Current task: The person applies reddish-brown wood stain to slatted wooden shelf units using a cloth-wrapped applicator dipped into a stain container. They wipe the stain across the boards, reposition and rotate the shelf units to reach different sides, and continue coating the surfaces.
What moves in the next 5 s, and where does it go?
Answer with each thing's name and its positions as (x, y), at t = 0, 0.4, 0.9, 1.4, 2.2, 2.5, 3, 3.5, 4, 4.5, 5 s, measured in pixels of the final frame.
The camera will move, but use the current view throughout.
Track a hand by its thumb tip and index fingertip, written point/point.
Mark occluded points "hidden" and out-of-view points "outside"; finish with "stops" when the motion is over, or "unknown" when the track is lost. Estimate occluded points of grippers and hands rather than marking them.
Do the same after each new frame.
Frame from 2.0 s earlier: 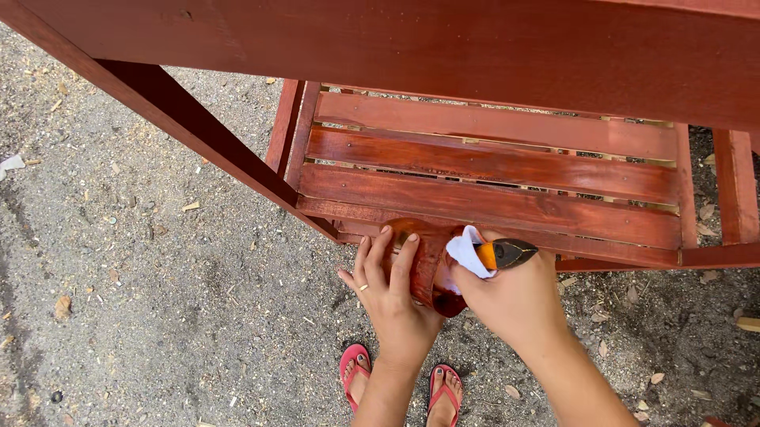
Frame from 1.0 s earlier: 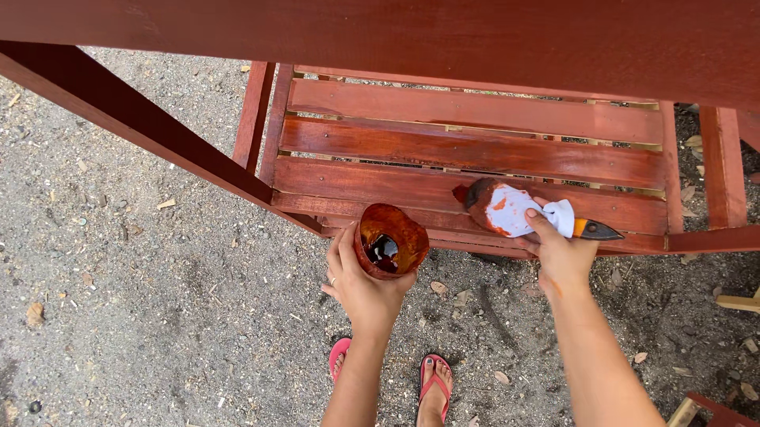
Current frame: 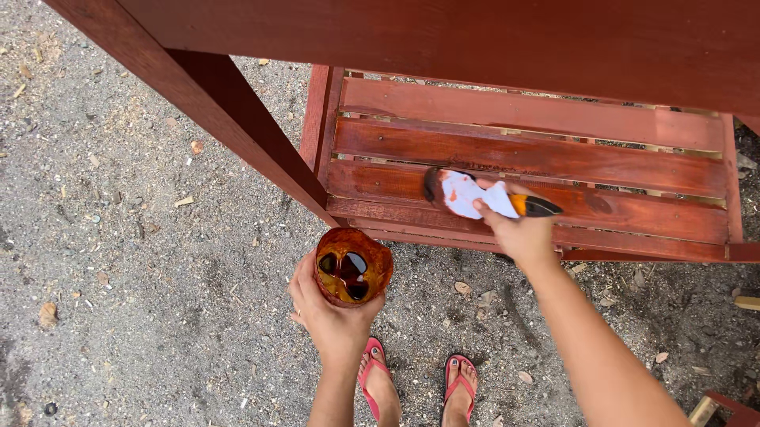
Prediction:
cut plastic stain cup: (353, 267) (352, 268) (346, 265) (347, 272) (352, 270) (364, 269) (390, 264) (455, 266) (468, 270) (461, 259) (472, 263)
paintbrush wrapped in white cloth: (484, 198) (583, 213) (375, 189) (381, 199) (417, 163) (494, 190) (490, 194) (676, 223) (644, 266) (607, 262) (599, 247)
left hand: (378, 291)/(312, 252) (376, 295)/(314, 251) (371, 292)/(306, 248) (371, 300)/(306, 254) (378, 296)/(313, 251) (390, 300)/(324, 248) (411, 293)/(351, 241) (474, 295)/(419, 239) (487, 297)/(436, 241) (481, 288)/(429, 232) (489, 292)/(439, 236)
right hand: (477, 205)/(483, 186) (576, 220)/(598, 199) (368, 191)/(371, 174) (384, 210)/(372, 190) (409, 167)/(419, 154) (477, 186)/(491, 175) (482, 197)/(496, 181) (679, 236)/(682, 213) (646, 294)/(638, 253) (605, 282)/(602, 256) (602, 255)/(597, 234)

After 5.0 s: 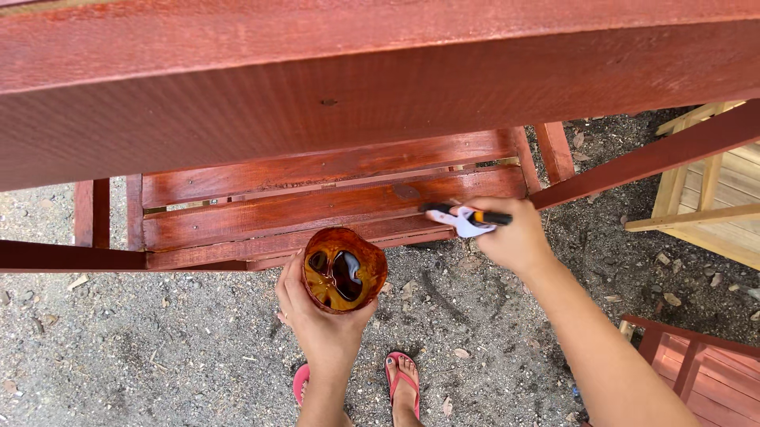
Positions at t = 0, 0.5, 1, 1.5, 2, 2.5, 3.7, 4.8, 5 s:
cut plastic stain cup: (343, 270) (333, 270) (324, 279) (346, 275) (343, 276) (279, 284) outside hidden hidden
paintbrush wrapped in white cloth: (465, 219) (385, 211) (403, 187) (496, 188) (509, 176) (354, 221) outside outside outside
left hand: (370, 292)/(299, 255) (361, 292)/(292, 253) (355, 299)/(286, 259) (375, 294)/(305, 255) (368, 301)/(299, 254) (323, 302)/(244, 254) outside/(732, 424) outside outside
right hand: (470, 226)/(461, 208) (400, 223)/(384, 207) (420, 201)/(405, 180) (495, 196)/(496, 182) (507, 193)/(514, 174) (354, 233)/(356, 214) outside outside unknown

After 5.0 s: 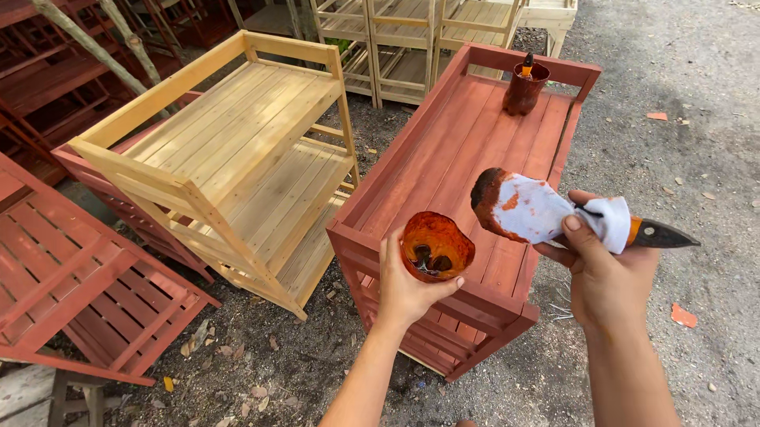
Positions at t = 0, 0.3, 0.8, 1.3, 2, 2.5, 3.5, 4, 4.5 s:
cut plastic stain cup: (436, 248) (430, 208) (420, 218) (419, 222) (419, 221) (419, 221) (419, 221) hidden hidden
paintbrush wrapped in white cloth: (568, 218) (538, 179) (491, 191) (474, 198) (443, 238) (439, 235) (455, 201) hidden hidden
left hand: (460, 278)/(411, 228) (448, 243)/(404, 200) (429, 261)/(392, 221) (431, 266)/(388, 225) (387, 269)/(371, 233) (387, 266)/(371, 231) (363, 274)/(341, 255) outside outside
right hand: (570, 221)/(578, 200) (536, 174)/(544, 159) (494, 183)/(494, 174) (475, 192)/(480, 186) (458, 231)/(458, 224) (449, 233)/(456, 229) (465, 232)/(480, 244) (271, 426)/outside outside

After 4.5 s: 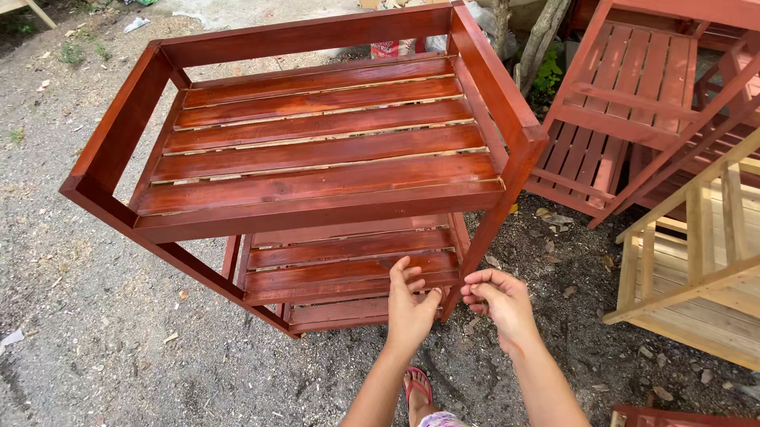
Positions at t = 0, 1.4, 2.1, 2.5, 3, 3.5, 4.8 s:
glossy red-brown slatted shelf unit: (332, 208) (353, 230) (362, 225) (369, 199) (374, 168) (376, 163) (374, 151)
left hand: (437, 291)/(407, 259) (355, 277)/(354, 286) (366, 270)/(358, 291) (399, 158)/(391, 184) (413, 135)/(403, 131) (408, 110)/(401, 115) (430, 106)/(420, 95)
right hand: (474, 286)/(468, 283) (512, 311)/(526, 281) (518, 330)/(521, 318) (503, 220)/(513, 193) (502, 149)/(514, 132) (501, 145)/(514, 133) (436, 108)/(456, 89)

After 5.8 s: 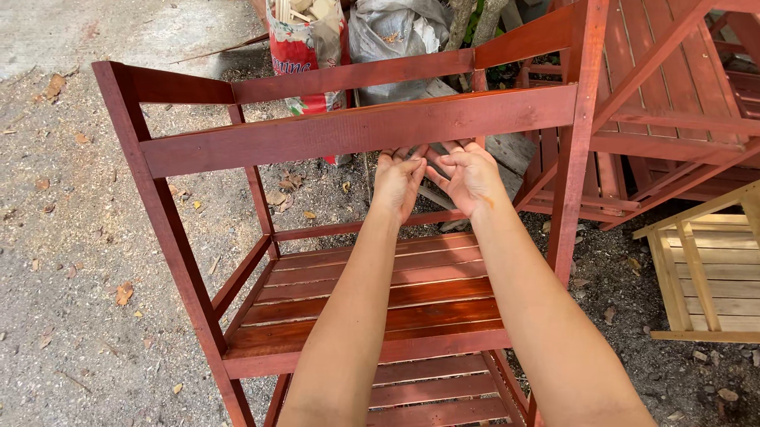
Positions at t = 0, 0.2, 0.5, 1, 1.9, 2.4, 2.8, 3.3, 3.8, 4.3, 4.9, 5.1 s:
glossy red-brown slatted shelf unit: (362, 237) (369, 242) (386, 240) (392, 259) (386, 342) (375, 411) outside outside outside outside outside outside
left hand: (419, 157)/(403, 132) (412, 161)/(389, 136) (410, 148)/(395, 135) (380, 169)/(380, 164) (421, 268)/(394, 248) (443, 378)/(401, 333) (422, 408)/(400, 383) outside outside outside (651, 419)/(647, 392) (657, 392)/(645, 368)
right hand: (445, 158)/(449, 140) (449, 156)/(453, 139) (460, 144)/(468, 132) (470, 181)/(472, 170) (494, 298)/(504, 274) (549, 367)/(532, 342) outside/(538, 412) outside outside outside outside outside

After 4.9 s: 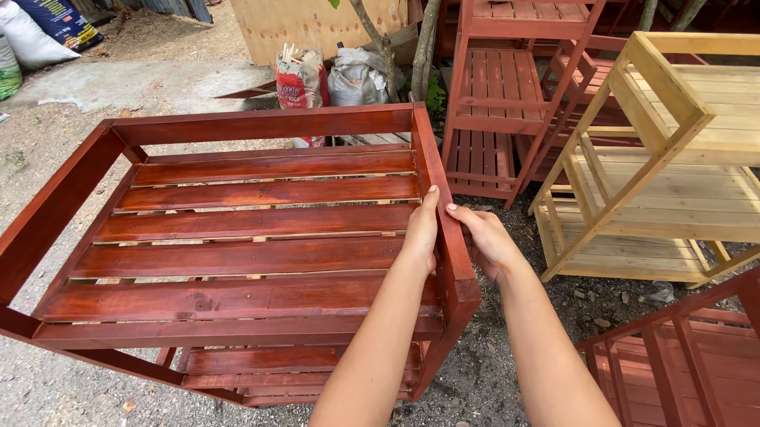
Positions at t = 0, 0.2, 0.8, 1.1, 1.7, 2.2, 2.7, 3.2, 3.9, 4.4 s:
glossy red-brown slatted shelf unit: (261, 267) (259, 264) (268, 230) (298, 245) (298, 245) (298, 245) (320, 226) (330, 232) (355, 201) (315, 193)
left hand: (433, 191)/(447, 199) (441, 185)/(452, 194) (427, 133)/(438, 146) (429, 166)/(418, 166) (276, 215)/(239, 199) (152, 211)/(129, 196) (208, 187)/(237, 193) (242, 181)/(266, 190) (281, 107)/(305, 124) (206, 99)/(220, 92)
right hand: (455, 207)/(443, 217) (455, 208)/(446, 219) (450, 146)/(449, 165) (478, 144)/(492, 129) (284, 209)/(279, 180) (210, 205)/(221, 195) (213, 182)/(220, 194) (246, 183)/(255, 187) (280, 103)/(286, 108) (275, 121)/(279, 125)

